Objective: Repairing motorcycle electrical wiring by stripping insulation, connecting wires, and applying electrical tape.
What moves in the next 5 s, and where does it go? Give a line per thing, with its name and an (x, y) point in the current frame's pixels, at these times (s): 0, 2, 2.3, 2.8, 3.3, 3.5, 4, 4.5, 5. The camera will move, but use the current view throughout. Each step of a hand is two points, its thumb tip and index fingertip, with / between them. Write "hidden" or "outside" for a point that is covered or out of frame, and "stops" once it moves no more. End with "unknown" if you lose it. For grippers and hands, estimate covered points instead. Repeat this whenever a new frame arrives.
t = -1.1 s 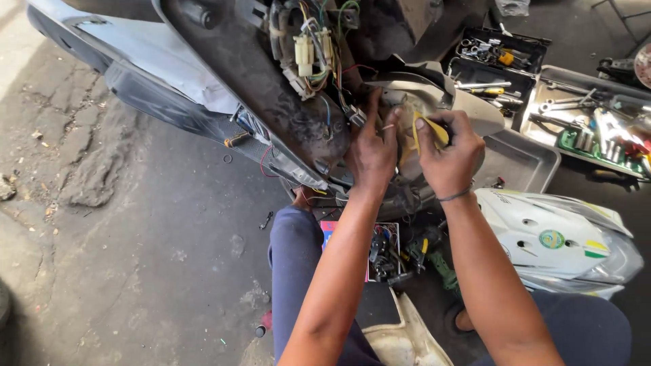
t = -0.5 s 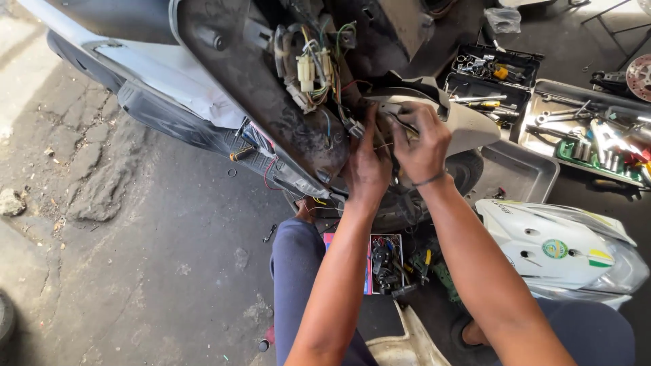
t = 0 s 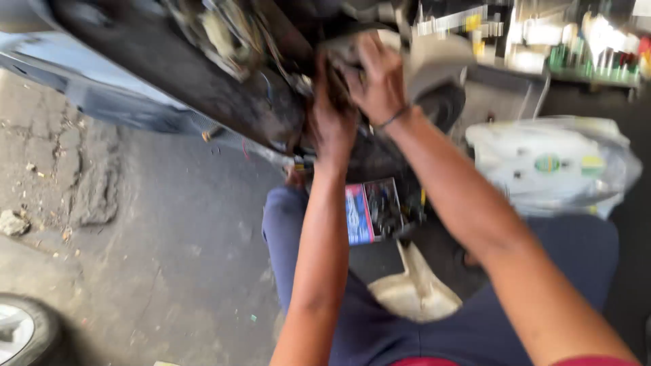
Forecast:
white electrical wire: hidden (358, 167) (348, 165) (343, 174) (338, 182) (336, 186) (317, 80) (318, 75) (321, 71)
small metal cutting tool: hidden (490, 139) (428, 114) hidden hidden hidden hidden hidden hidden
left hand: (350, 84)/(318, 53) (406, 215)/(405, 211) (350, 181)/(352, 181) (330, 111)/(338, 95) (323, 136)/(342, 117) (321, 101)/(336, 85) (303, 84)/(319, 69) (308, 75)/(324, 66) (308, 74)/(321, 64)
right hand: (341, 60)/(353, 55) (481, 134)/(489, 131) (430, 124)/(438, 113) (345, 97)/(352, 91) (333, 91)/(344, 88) (335, 85)/(340, 89) (327, 83)/(328, 87) (322, 80)/(314, 88) (323, 74)/(317, 79)

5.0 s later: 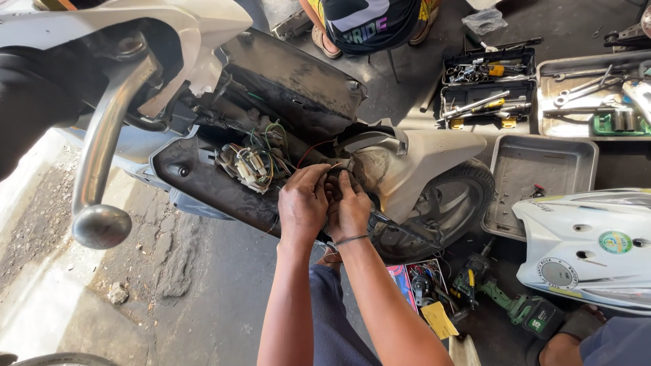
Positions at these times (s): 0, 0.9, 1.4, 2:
white electrical wire: (336, 168) (379, 234) (388, 245) (406, 254)
left hand: (321, 173)/(330, 165) (364, 248)/(368, 244) (384, 283)/(396, 273) (417, 320)/(420, 330)
right hand: (340, 169)/(338, 171) (373, 250)/(367, 240) (407, 284)/(411, 289) (426, 310)/(426, 309)

